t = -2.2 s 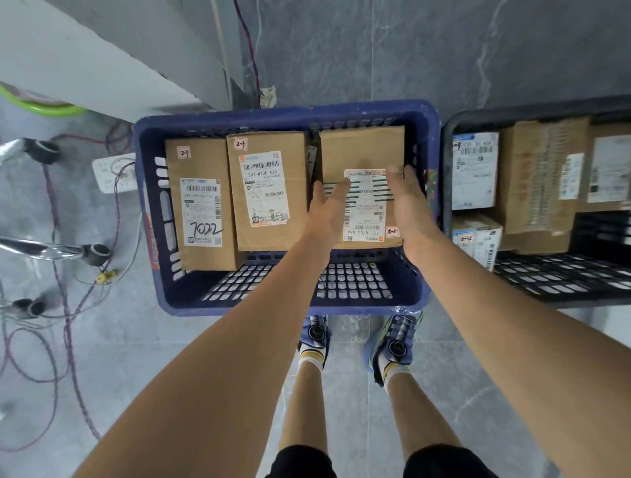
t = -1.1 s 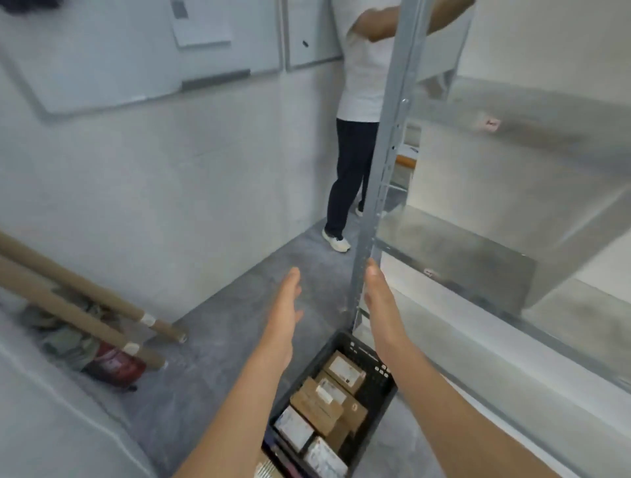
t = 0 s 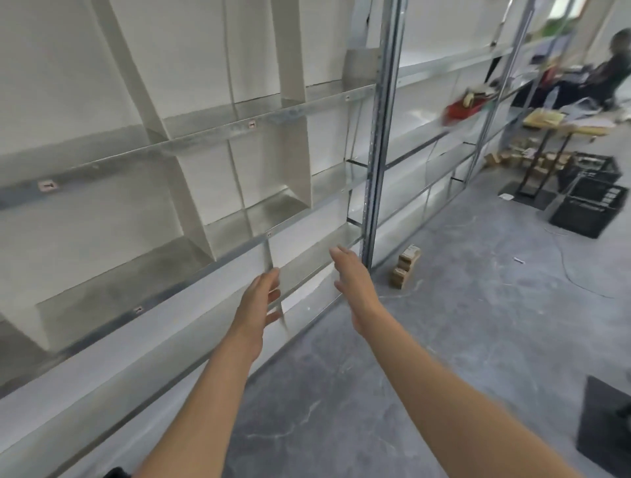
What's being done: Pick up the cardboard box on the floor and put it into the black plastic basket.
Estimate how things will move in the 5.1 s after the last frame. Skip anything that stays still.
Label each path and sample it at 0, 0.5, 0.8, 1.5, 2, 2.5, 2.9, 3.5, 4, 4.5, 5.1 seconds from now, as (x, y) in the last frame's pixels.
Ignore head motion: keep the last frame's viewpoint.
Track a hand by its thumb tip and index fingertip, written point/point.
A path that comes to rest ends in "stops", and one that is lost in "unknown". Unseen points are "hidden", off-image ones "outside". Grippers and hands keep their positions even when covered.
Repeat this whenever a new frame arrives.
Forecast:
small cardboard box with red-bordered label: (409, 257) (409, 257) (409, 257) (409, 257) (409, 257) (409, 257) (409, 257) (411, 255) (433, 210) (463, 139) (469, 74)
left hand: (278, 270)/(285, 274) (424, 244)/(424, 251) (440, 237)/(439, 242) (428, 203)/(427, 211) (434, 204)/(432, 210) (419, 227)/(420, 229) (408, 239)/(410, 239) (408, 238)/(413, 246) (429, 193)/(436, 199) (460, 124)/(469, 129) (462, 61)/(470, 66)
right hand: (331, 247)/(335, 244) (469, 239)/(465, 241) (488, 231)/(484, 235) (471, 201)/(471, 210) (463, 207)/(461, 218) (441, 229)/(440, 237) (425, 245)/(424, 255) (422, 245)/(415, 245) (446, 199)/(437, 200) (481, 125)/(467, 130) (490, 62)/(473, 63)

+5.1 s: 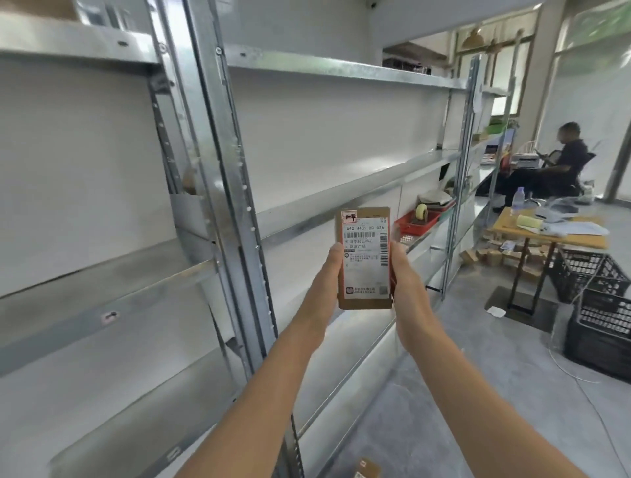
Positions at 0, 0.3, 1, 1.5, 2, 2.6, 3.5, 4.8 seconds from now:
small cardboard box with red-bordered label: (365, 258) (273, 265) outside hidden hidden hidden hidden hidden
left hand: (334, 247)/(360, 247) (233, 258)/(269, 252) outside unknown
right hand: (398, 244)/(365, 242) (312, 250)/(277, 250) outside unknown

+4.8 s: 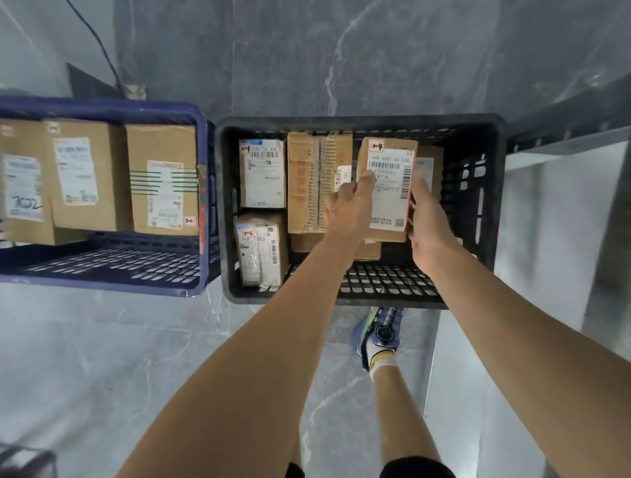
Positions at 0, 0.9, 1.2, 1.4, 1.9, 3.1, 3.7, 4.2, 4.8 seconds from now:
small cardboard box with red-bordered label: (385, 189) (374, 182) (374, 182) (374, 182) (374, 182) hidden hidden hidden hidden
left hand: (376, 168)/(375, 187) (366, 161)/(355, 161) (393, 6)/(355, 59) unknown
right hand: (417, 176)/(396, 177) (417, 159)/(393, 163) (525, 42)/(479, 56) unknown

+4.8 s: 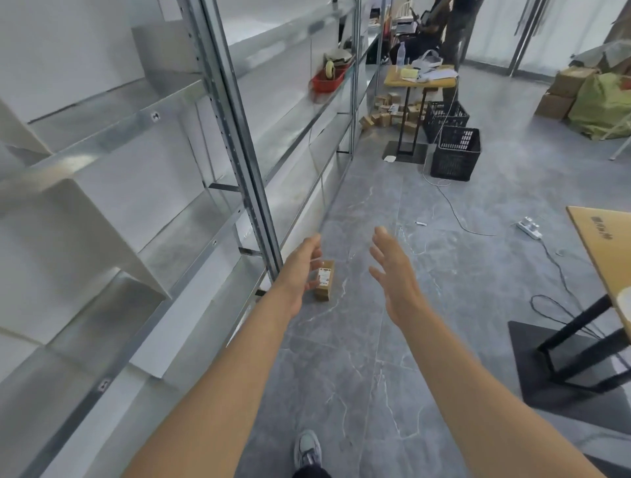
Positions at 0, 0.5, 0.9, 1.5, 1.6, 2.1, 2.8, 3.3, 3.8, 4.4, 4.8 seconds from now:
long cardboard box with yellow-bordered label: (324, 280) (324, 280) (324, 280) (324, 280) (324, 280) (324, 280) (325, 280) (330, 246) (340, 162) (338, 56) (308, 30)
left hand: (319, 235)/(328, 243) (310, 202)/(316, 210) (316, 197)/(319, 207) (330, 212)/(329, 222) (329, 217)/(330, 226) (321, 252)/(320, 259) (317, 264)/(325, 270) (321, 229)/(332, 235) (331, 146)/(343, 149) (327, 40)/(342, 44) (294, 10)/(312, 16)
right hand: (377, 230)/(375, 226) (350, 197)/(353, 204) (351, 191)/(353, 200) (358, 206)/(359, 216) (356, 211)/(356, 220) (339, 249)/(340, 257) (333, 267)/(324, 272) (339, 231)/(329, 236) (351, 144)/(339, 150) (355, 40)/(337, 50) (329, 13)/(305, 24)

